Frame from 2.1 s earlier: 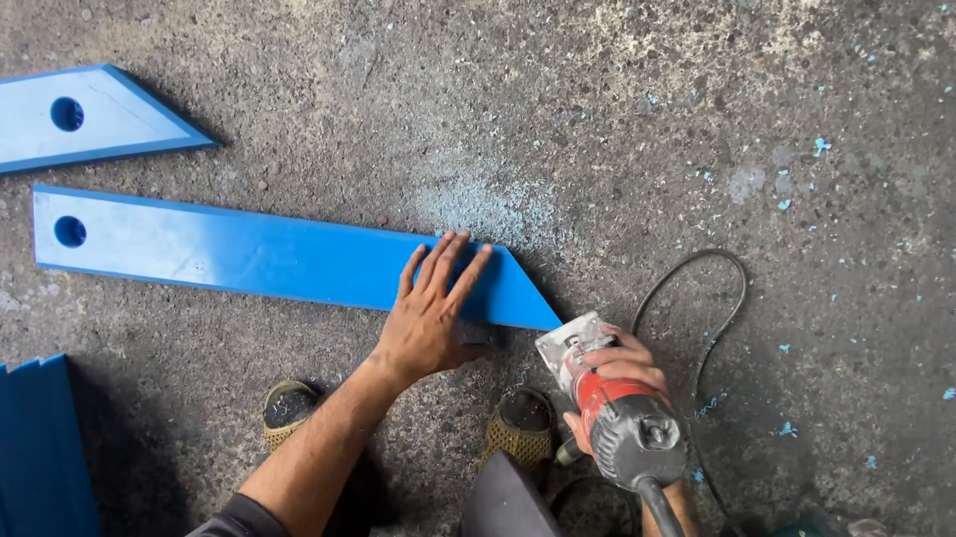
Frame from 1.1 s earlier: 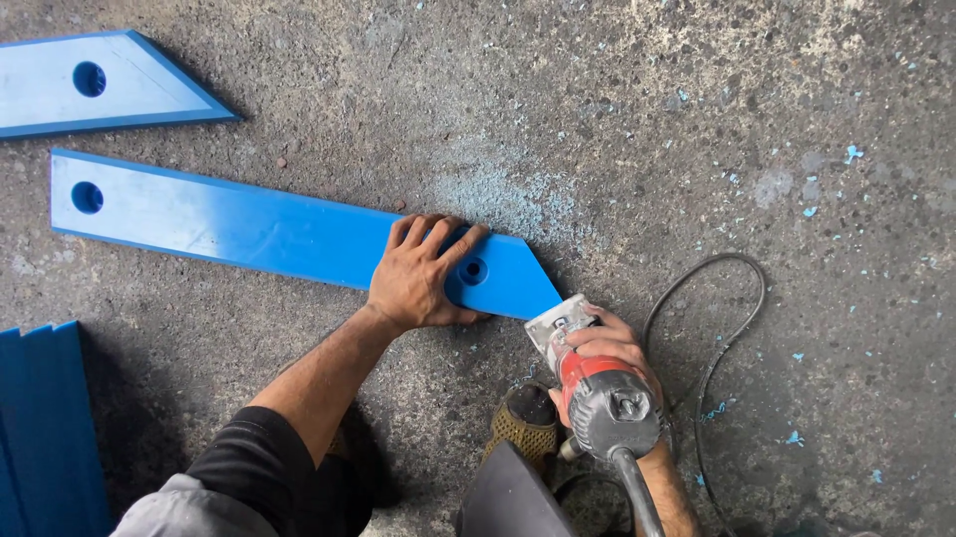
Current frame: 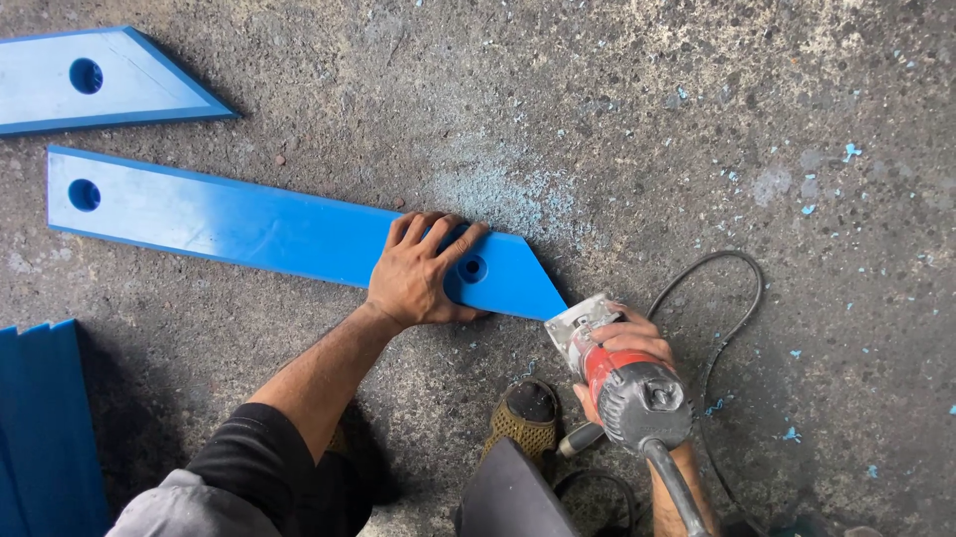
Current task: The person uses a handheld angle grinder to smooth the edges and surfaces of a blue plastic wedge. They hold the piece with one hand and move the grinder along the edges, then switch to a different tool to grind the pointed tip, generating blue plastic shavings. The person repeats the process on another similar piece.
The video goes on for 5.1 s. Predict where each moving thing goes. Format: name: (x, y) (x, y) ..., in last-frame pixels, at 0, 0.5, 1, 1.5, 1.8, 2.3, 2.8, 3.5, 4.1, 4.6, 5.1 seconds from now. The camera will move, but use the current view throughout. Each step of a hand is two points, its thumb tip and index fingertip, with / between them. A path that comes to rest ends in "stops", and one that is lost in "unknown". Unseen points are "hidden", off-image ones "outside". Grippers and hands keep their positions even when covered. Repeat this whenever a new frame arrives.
red and grey handheld trim router: (624, 380) (612, 383) (621, 381) (624, 379) (626, 377) (623, 372) (623, 368) (618, 357) (613, 350) (608, 343) (601, 334)
right hand: (571, 389)/(610, 348) (557, 390)/(595, 348) (566, 391)/(603, 349) (569, 386)/(605, 347) (572, 387)/(606, 347) (568, 380)/(606, 340) (564, 379)/(607, 337) (562, 373)/(604, 326) (557, 365)/(599, 318) (550, 360)/(594, 308) (546, 352)/(586, 301)

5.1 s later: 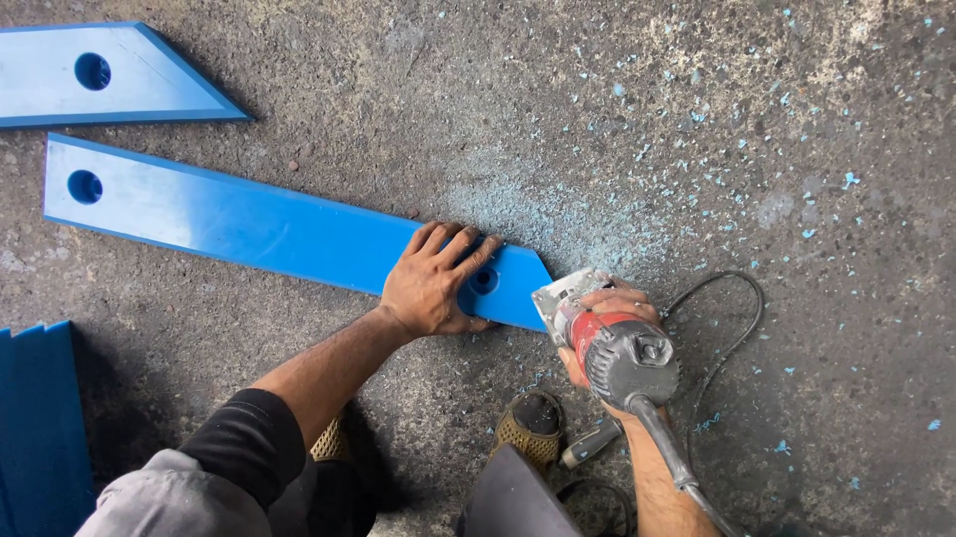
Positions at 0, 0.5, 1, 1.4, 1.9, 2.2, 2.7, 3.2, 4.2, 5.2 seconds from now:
red and grey handheld trim router: (609, 343) (606, 331) (600, 318) (595, 313) (590, 301) (600, 310) (636, 394) (626, 368) (586, 297) (579, 280)
left hand: (488, 330)/(499, 237) (487, 329)/(498, 235) (485, 329)/(500, 235) (486, 330)/(501, 236) (484, 332)/(501, 236) (483, 331)/(501, 236) (484, 331)/(504, 237) (492, 330)/(505, 234) (489, 329)/(493, 216) (490, 330)/(491, 220)
right hand: (554, 359)/(597, 310) (551, 344)/(593, 298) (546, 336)/(584, 288) (545, 327)/(577, 283) (544, 322)/(569, 282) (544, 323)/(565, 285) (583, 392)/(627, 353) (571, 377)/(616, 335) (552, 333)/(584, 304) (527, 291)/(565, 254)

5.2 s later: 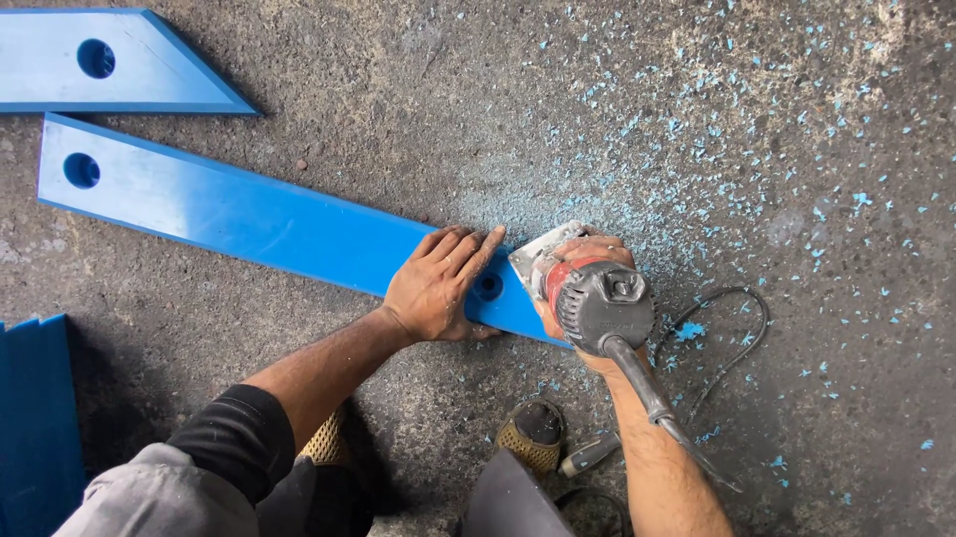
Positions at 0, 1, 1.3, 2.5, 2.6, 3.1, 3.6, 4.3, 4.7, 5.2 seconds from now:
red and grey handheld trim router: (586, 291) (578, 278) (634, 348) (571, 263) (575, 277) (621, 342) (655, 412) (611, 330) (670, 440) (693, 474)
blue plastic plank with pointed end: (296, 230) (303, 232) (308, 233) (325, 231) (320, 236) (326, 229) (330, 236) (336, 232) (338, 238) (392, 251)
left hand: (492, 337)/(498, 226) (505, 303)/(481, 212) (499, 268)/(477, 227) (486, 256)/(482, 227) (484, 255)/(481, 228) (484, 250)/(478, 227) (483, 247)/(475, 228) (485, 243)/(477, 224) (487, 244)/(479, 225) outside/(765, 462)
right hand: (533, 300)/(574, 265) (541, 301)/(565, 266) (571, 356)/(604, 321) (528, 300)/(561, 259) (531, 299)/(563, 258) (566, 358)/(603, 322) (596, 417)/(637, 388) (558, 351)/(599, 312) (607, 445)/(654, 412) (649, 502)/(672, 451)

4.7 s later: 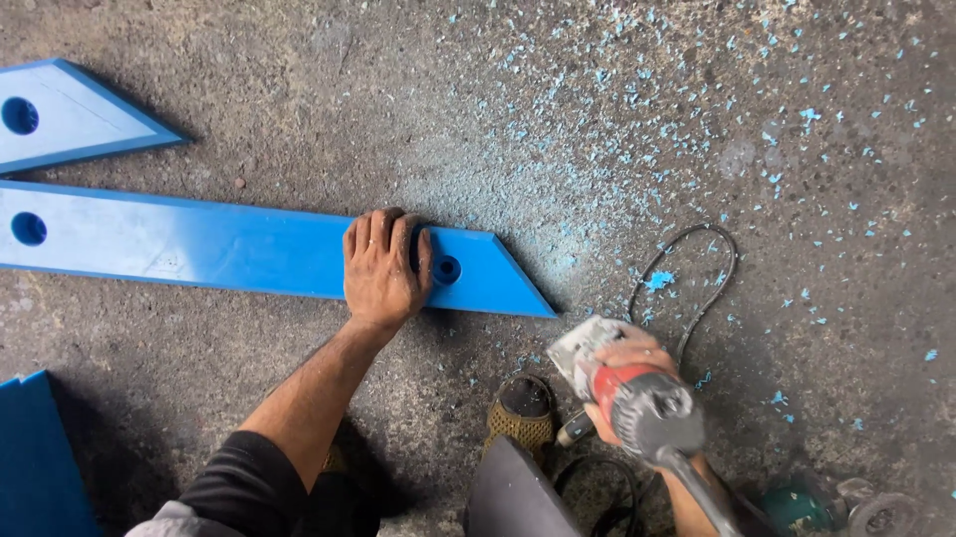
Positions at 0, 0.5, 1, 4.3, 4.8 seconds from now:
red and grey handheld trim router: (633, 395) (672, 427) (696, 423) hidden hidden
blue plastic plank with pointed end: (254, 249) (62, 77) stops
left hand: (427, 231)/(416, 214) (693, 491)/(720, 400) (620, 420)/(637, 349) outside outside
right hand: (576, 411)/(612, 369) (637, 461)/(654, 407) (668, 420)/(667, 384) unknown

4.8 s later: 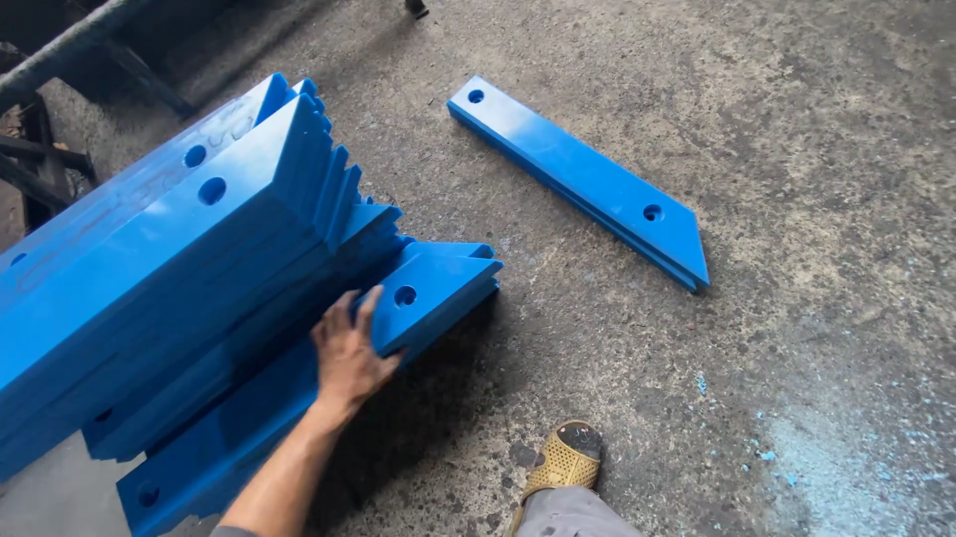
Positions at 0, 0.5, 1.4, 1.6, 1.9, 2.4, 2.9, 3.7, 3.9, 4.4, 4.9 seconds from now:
blue plastic plank with pointed end: (299, 380) (413, 372) (737, 449) (755, 468) (768, 479) (798, 504) (791, 490) outside stops
left hand: (395, 358)/(376, 297) (365, 446)/(398, 359) (674, 483)/(753, 484) (671, 483)/(750, 478) (681, 492)/(748, 471) (699, 497)/(733, 467) (685, 496)/(737, 472) (756, 481)/(750, 453) (803, 532)/(800, 503) outside outside

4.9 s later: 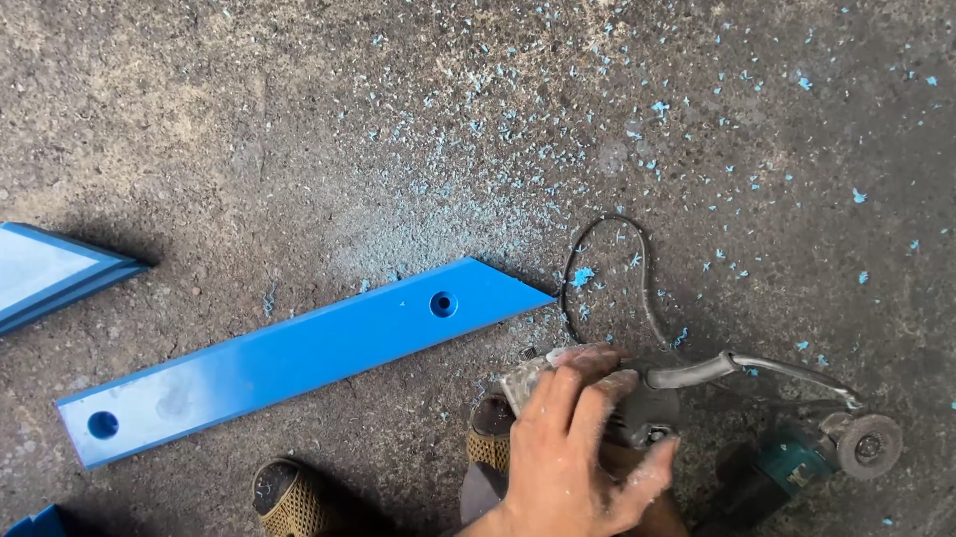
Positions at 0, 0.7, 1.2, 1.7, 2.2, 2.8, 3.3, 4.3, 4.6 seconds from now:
red and grey handheld trim router: (605, 403) (655, 395) (564, 401) (584, 398) (601, 395) (528, 374) (511, 381) (526, 384) (529, 383)
blue plastic plank with pointed end: (291, 358) (291, 358) (291, 358) (291, 358) (283, 352) (236, 350) (236, 355) stops
left hand: (670, 452)/(630, 377) (753, 468)/(742, 397) (671, 531)/(721, 499) (608, 487)/(652, 411) (445, 354)/(418, 272) (443, 364)/(419, 286) (442, 366)/(419, 291) (437, 379)/(416, 293) (437, 379)/(416, 293)
right hand: (710, 418)/(652, 407) (739, 389)/(673, 359) unknown

